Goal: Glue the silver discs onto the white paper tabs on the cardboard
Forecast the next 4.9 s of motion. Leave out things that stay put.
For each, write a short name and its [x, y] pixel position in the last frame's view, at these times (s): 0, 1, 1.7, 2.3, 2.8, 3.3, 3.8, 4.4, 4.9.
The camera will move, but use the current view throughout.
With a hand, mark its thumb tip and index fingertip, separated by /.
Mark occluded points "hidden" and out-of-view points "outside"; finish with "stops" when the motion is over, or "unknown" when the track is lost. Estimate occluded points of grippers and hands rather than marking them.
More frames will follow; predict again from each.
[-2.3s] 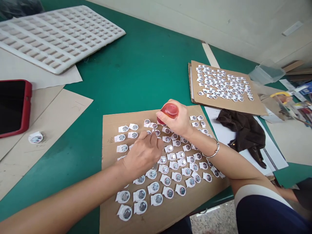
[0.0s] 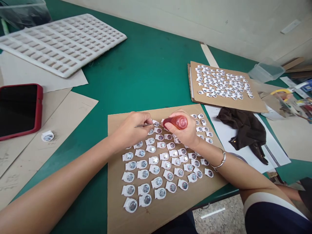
red squeeze bottle with needle tip: [175, 123] [173, 123] [173, 122] [172, 121] [192, 100] [188, 107] [175, 110] [158, 118] [156, 119]
thin metal pick tool: [144, 125] [143, 125] [143, 124] [143, 124] [134, 118] [136, 139] [139, 146] hidden hidden
left hand: [153, 127]/[151, 129] [153, 125]/[150, 128] [153, 126]/[151, 128] [154, 125]/[151, 128] [151, 124]/[147, 124] [147, 137]/[145, 140] [146, 141]/[145, 145] [147, 149]/[149, 154] [146, 151]/[149, 155]
right hand: [166, 124]/[170, 118] [164, 125]/[168, 120] [165, 124]/[168, 118] [162, 123]/[166, 118] [204, 87]/[189, 95] [187, 96]/[185, 101] [169, 103]/[169, 105] [144, 124]/[154, 119] [143, 125]/[153, 121]

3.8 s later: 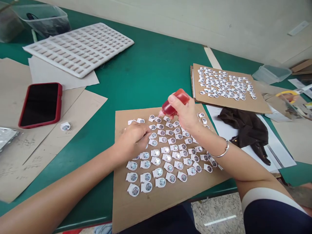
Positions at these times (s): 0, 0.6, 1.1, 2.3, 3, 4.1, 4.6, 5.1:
red squeeze bottle with needle tip: [175, 104] [160, 112] [158, 113] [159, 113] [160, 112] [162, 111] [163, 112] [173, 117]
left hand: [149, 133]/[148, 137] [150, 141]/[151, 146] [149, 143]/[151, 147] [149, 143]/[151, 147] [150, 142]/[151, 147] [150, 142]/[151, 147] [148, 138]/[149, 142] unknown
right hand: [169, 97]/[170, 101] [147, 117]/[156, 113] [146, 118]/[156, 115] [147, 117]/[156, 114] [148, 115]/[157, 113] [150, 114]/[159, 113] [152, 117]/[161, 112] [164, 118]/[168, 114]

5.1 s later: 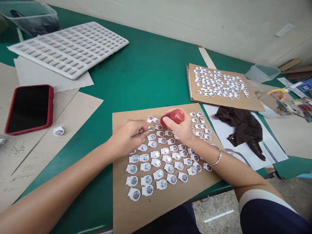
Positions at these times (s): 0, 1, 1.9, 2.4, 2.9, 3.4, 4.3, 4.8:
red squeeze bottle with needle tip: [173, 118] [169, 120] [169, 122] [170, 121] [170, 121] [169, 121] [166, 123] [167, 122]
right hand: [163, 120]/[167, 114] [160, 124]/[164, 118] [159, 126]/[163, 121] [161, 123]/[165, 119] [161, 123]/[164, 119] [160, 124]/[163, 120] [156, 125]/[160, 122] [157, 125]/[160, 121]

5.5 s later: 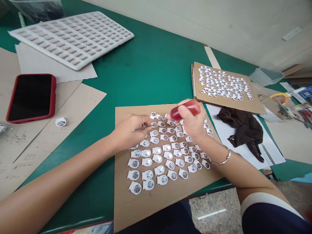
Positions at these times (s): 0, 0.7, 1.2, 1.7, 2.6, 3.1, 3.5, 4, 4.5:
red squeeze bottle with needle tip: [184, 111] [199, 106] [192, 108] [187, 107] [163, 122] [164, 121] [165, 120] [165, 119] [167, 118]
thin metal pick tool: [142, 129] [138, 144] [142, 146] [145, 152] hidden hidden hidden hidden hidden
left hand: [151, 128]/[151, 130] [150, 141]/[151, 140] [151, 142]/[152, 144] [151, 146]/[153, 150] [153, 152]/[154, 157] stops
right hand: [179, 107]/[179, 107] [202, 95]/[192, 101] [191, 100]/[186, 104] [185, 99]/[182, 103] [151, 127]/[158, 121] [151, 126]/[158, 122] [153, 125]/[159, 121] [154, 123]/[159, 118] [155, 121]/[162, 117]

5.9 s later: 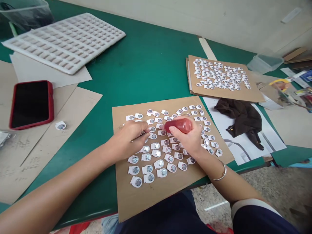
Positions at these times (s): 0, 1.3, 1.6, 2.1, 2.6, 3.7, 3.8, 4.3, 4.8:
red squeeze bottle with needle tip: [177, 126] [174, 127] [173, 128] [173, 130] stops
right hand: [170, 128]/[175, 121] [167, 129]/[171, 121] [166, 132]/[171, 123] [165, 134]/[169, 124] [166, 132]/[171, 123] [166, 132]/[170, 124] stops

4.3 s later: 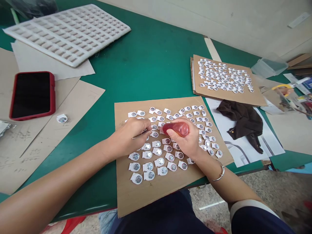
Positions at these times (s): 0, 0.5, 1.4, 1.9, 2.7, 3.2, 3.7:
red squeeze bottle with needle tip: [176, 129] [175, 129] [174, 129] [177, 128] [215, 108] [223, 108] [212, 110]
left hand: [148, 132]/[150, 136] [148, 132]/[149, 135] [150, 130]/[150, 135] [151, 131]/[150, 134] [151, 130]/[154, 127] [156, 129]/[156, 127] [155, 134]/[156, 133]
right hand: [168, 131]/[173, 123] [168, 131]/[172, 124] [167, 131]/[171, 123] [170, 131]/[174, 123] [231, 105]/[217, 106] [237, 106]/[220, 105] [222, 109]/[212, 107]

